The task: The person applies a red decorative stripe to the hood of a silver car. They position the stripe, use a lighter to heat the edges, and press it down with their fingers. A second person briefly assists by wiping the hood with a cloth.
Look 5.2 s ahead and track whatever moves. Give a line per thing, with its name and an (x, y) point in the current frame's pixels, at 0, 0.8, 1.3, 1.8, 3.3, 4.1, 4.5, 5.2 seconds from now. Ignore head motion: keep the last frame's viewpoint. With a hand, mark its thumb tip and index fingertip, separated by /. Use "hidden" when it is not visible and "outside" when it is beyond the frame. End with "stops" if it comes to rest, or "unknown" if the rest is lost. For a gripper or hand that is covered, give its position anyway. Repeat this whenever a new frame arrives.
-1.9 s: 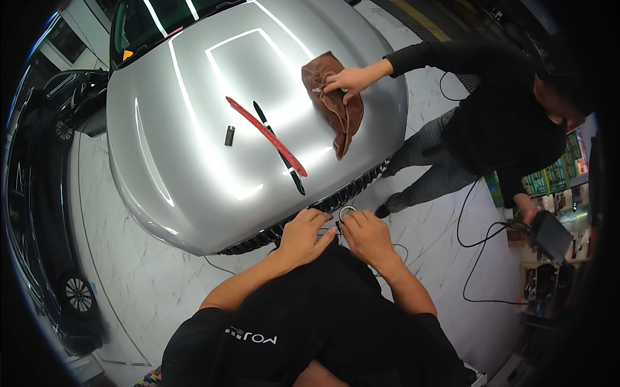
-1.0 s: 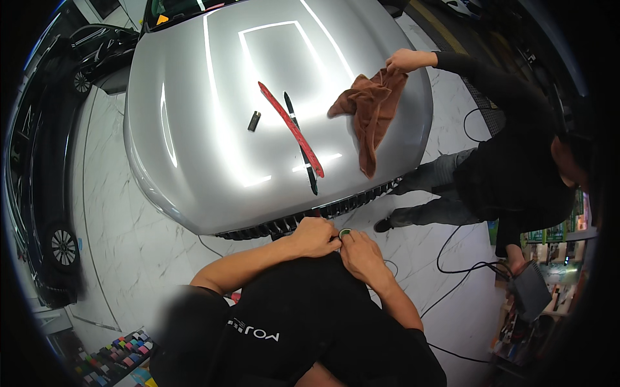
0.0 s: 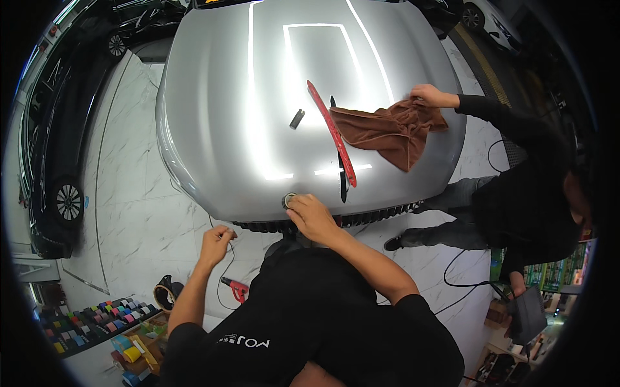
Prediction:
small green tape roll: (290, 200) (245, 97) stops
thin black wire: (232, 242) (249, 200) (337, 214) (343, 215) (349, 200) stops
left hand: (230, 232)/(233, 238) (247, 190)/(256, 193) (335, 213)/(343, 207) (342, 205)/(343, 203) (350, 200)/(349, 193) (348, 193)/(350, 196) (345, 193)/(346, 197) (343, 193)/(343, 190)
right hand: (287, 213)/(289, 208) (272, 162)/(273, 155) (339, 218)/(333, 212) (344, 217)/(339, 220) (352, 193)/(356, 195) (350, 193)/(352, 199) (349, 193)/(348, 195) (349, 191)/(346, 194)

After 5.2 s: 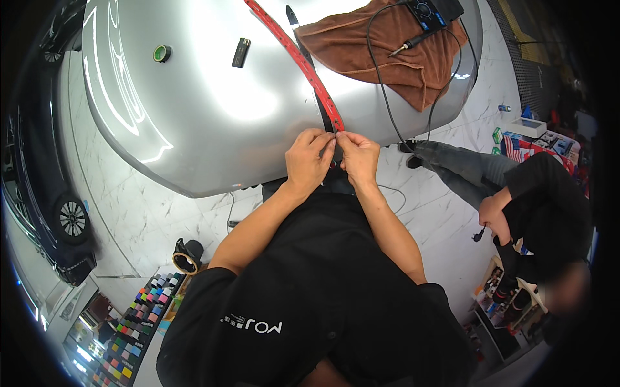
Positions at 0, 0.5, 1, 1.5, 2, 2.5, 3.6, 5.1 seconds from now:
right hand: (338, 132)/(335, 134) (337, 131)/(335, 134) (337, 134)/(335, 136) (341, 137)/(336, 135) (340, 135)/(341, 134) (339, 145)/(340, 137) (337, 136)/(334, 134) (337, 134)/(333, 134)

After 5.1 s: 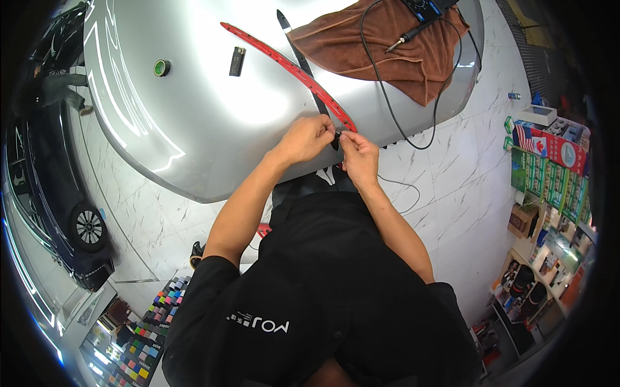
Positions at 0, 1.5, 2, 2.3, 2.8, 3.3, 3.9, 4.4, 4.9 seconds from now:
left hand: (331, 133)/(327, 134) (335, 134)/(329, 137) (333, 136)/(327, 138) (332, 135)/(325, 137) (335, 134)/(327, 137) (337, 136)/(335, 136) (341, 141)/(336, 139) (340, 137)/(336, 131) (337, 136)/(335, 131)
right hand: (340, 135)/(337, 134) (337, 141)/(337, 138) (337, 138)/(337, 137) (337, 138)/(339, 138) (341, 141)/(340, 139) (344, 138)/(340, 139) (347, 137)/(344, 138) (345, 135)/(341, 135) (359, 129)/(354, 117)

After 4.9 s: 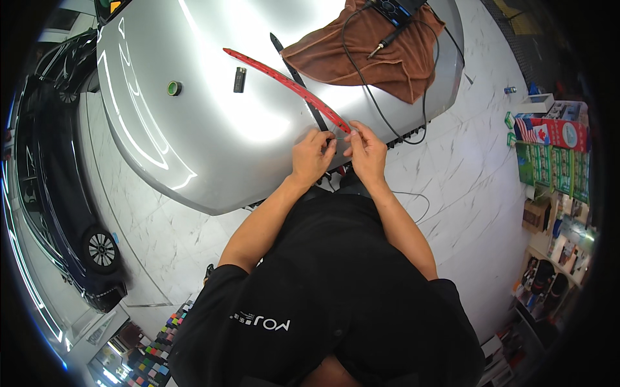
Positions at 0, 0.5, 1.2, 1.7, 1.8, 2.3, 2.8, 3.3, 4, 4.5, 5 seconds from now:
right hand: (353, 132)/(348, 122) (338, 131)/(335, 121) (341, 132)/(338, 125) (339, 130)/(337, 124) (338, 130)/(336, 125) (337, 133)/(336, 127) (337, 132)/(335, 128) (337, 138)/(335, 129) (335, 145)/(336, 137) (332, 141)/(332, 137) (333, 140)/(331, 135)

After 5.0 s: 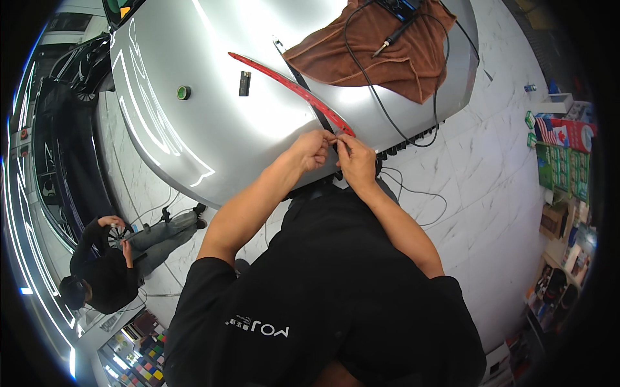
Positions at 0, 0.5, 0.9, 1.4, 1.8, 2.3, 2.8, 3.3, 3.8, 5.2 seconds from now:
left hand: (332, 137)/(330, 140) (329, 146)/(332, 132) (331, 141)/(335, 131) (333, 140)/(335, 132) (333, 134)/(332, 132) (324, 137)/(325, 134) (326, 141)/(336, 129) (324, 140)/(334, 134) (334, 136)/(330, 135) (332, 141)/(335, 132)

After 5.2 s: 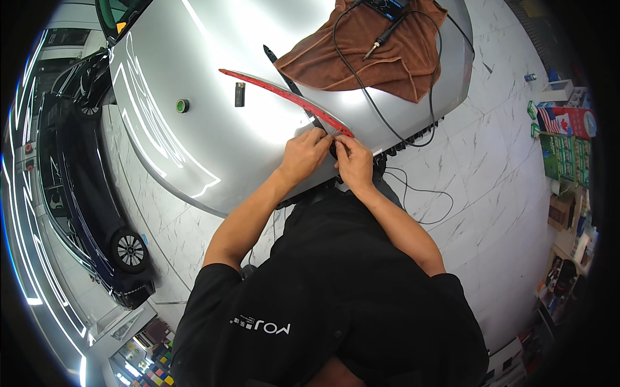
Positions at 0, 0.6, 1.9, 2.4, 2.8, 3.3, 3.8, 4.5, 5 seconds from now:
thin black wire: (333, 137) (334, 139) (332, 140) (329, 140) (330, 141) (330, 143) (332, 141) (332, 142) (343, 145)
left hand: (329, 146)/(331, 137) (330, 140)/(330, 146) (325, 142)/(323, 137) (322, 150)/(327, 140) (327, 144)/(324, 140) (325, 144)/(323, 142) (329, 148)/(329, 143) (327, 140)/(326, 146) (304, 136)/(305, 136)

